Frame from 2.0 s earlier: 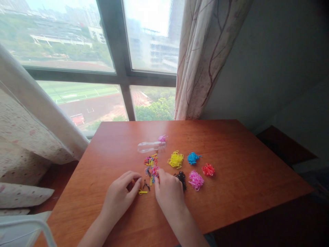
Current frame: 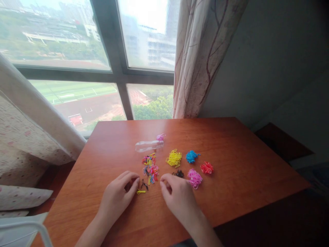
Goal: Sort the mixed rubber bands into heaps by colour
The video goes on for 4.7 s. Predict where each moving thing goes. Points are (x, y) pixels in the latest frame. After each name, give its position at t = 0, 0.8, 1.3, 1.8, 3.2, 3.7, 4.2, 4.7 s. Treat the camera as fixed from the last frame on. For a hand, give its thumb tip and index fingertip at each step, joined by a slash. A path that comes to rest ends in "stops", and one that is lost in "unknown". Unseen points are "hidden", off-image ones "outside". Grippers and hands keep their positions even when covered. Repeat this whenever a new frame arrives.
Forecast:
black rubber band: (146, 186) (151, 179) (152, 181) (154, 182) (181, 183) hidden hidden hidden
yellow rubber band: (139, 189) (139, 189) (139, 189) (139, 189) (139, 189) (139, 190) (154, 166) (171, 155)
yellow rubber band: (141, 192) (148, 182) stops
left hand: (139, 180)/(140, 184) (139, 182)/(140, 183) (138, 182)/(140, 184) (139, 181)/(140, 183) (138, 182)/(139, 184) (134, 191)/(135, 193) (153, 167)/(154, 170) (170, 155)/(170, 156)
right hand: (165, 182)/(162, 185) (153, 185)/(150, 184) (153, 187)/(149, 186) (157, 185)/(154, 186) (183, 185)/(180, 185) (164, 204)/(160, 211) (164, 206)/(160, 213) (165, 207)/(161, 212)

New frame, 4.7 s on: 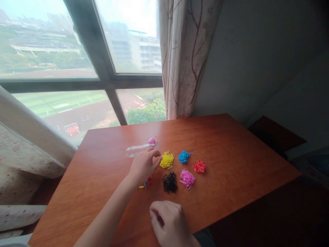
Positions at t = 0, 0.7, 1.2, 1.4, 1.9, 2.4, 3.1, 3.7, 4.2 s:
red rubber band: hidden hidden (136, 169) (136, 171) (134, 169) (134, 175) (148, 188) (201, 169) hidden
left hand: (161, 158)/(162, 159) (136, 166)/(139, 165) (134, 173)/(135, 174) (133, 175)/(135, 176) (133, 171)/(133, 172) (132, 178)/(133, 179) (142, 190)/(146, 192) (141, 198)/(145, 201) (137, 195)/(141, 197)
right hand: (157, 212)/(153, 218) (155, 211)/(152, 218) (155, 212)/(153, 218) (155, 212)/(152, 219) (155, 213)/(152, 219) (155, 212)/(152, 218) (159, 197)/(155, 193) (202, 171)/(202, 171) (209, 164)/(209, 165)

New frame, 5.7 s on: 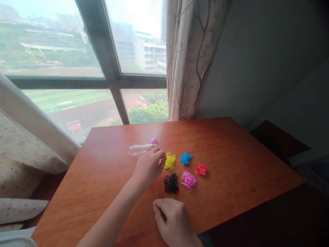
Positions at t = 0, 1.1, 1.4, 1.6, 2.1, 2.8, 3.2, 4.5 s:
red rubber band: hidden hidden hidden hidden (149, 182) (148, 186) (148, 186) (204, 172)
left hand: (163, 158)/(164, 160) (135, 172)/(140, 167) (137, 175)/(140, 174) (136, 179)/(139, 179) (133, 184)/(137, 183) stops
right hand: (159, 207)/(153, 213) (159, 207)/(152, 208) (156, 201)/(153, 187) (154, 195)/(151, 183) (153, 186)/(150, 187) (152, 191)/(148, 194) (151, 193)/(148, 195) (206, 173)/(205, 174)

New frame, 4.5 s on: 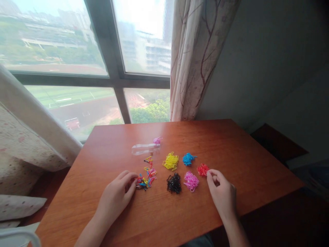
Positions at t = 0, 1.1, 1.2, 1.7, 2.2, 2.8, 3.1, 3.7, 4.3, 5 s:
blue rubber band: (139, 185) (142, 183) (142, 183) (143, 183) (181, 161) hidden hidden hidden hidden hidden
black rubber band: hidden hidden hidden hidden hidden hidden hidden (144, 187) (143, 188) (174, 185)
left hand: (137, 181)/(138, 181) (138, 185)/(141, 186) (138, 186)/(141, 186) (139, 185)/(141, 187) (175, 161)/(177, 163) (172, 158)/(174, 159) (146, 174)/(147, 176) (136, 188)/(139, 188) stops
right hand: (209, 173)/(208, 175) (159, 207)/(156, 212) (159, 207)/(155, 212) (159, 206)/(156, 211) (159, 205)/(157, 213) (159, 207)/(156, 212) (159, 207)/(156, 211) (148, 196)/(146, 196) (148, 191)/(145, 192) (176, 186)/(174, 188)

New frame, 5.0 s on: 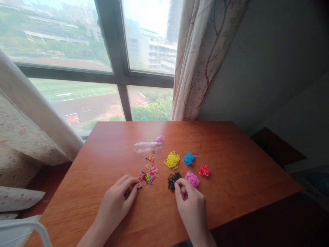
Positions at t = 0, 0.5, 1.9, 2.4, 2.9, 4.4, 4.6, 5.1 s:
pink rubber band: (139, 185) (140, 185) (139, 185) (143, 185) (155, 191) hidden hidden hidden
black rubber band: (140, 187) (140, 187) (139, 188) (141, 189) (143, 191) (167, 189) (171, 182) hidden
left hand: (138, 186)/(140, 186) (138, 185)/(141, 186) (135, 186)/(138, 187) (137, 187)/(140, 189) (140, 192)/(144, 192) (162, 187)/(166, 191) (167, 185)/(171, 187) (159, 179)/(162, 181)
right hand: (177, 184)/(175, 186) (182, 184)/(180, 185) (157, 203)/(152, 207) (155, 200)/(151, 194) (160, 194)/(156, 197) (187, 195)/(182, 190) stops

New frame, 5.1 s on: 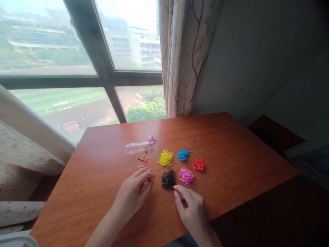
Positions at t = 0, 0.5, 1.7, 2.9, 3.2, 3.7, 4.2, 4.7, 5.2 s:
red rubber band: (132, 180) (132, 180) (134, 177) (201, 167) hidden hidden hidden hidden hidden
yellow rubber band: hidden hidden hidden hidden hidden hidden (140, 166) (140, 166) (163, 155)
left hand: (151, 180)/(155, 182) (132, 182)/(134, 181) (132, 178)/(132, 180) (134, 182)/(135, 185) (135, 181)/(135, 184) (135, 177)/(136, 178) (138, 169)/(140, 169) (137, 169)/(139, 170) (161, 157)/(162, 159)
right hand: (179, 193)/(173, 189) (157, 206)/(155, 214) (154, 206)/(151, 211) (204, 167)/(203, 167) (204, 164)/(204, 165) (181, 180)/(177, 179) (152, 206)/(147, 212) (152, 206)/(147, 213) (152, 206)/(146, 209)

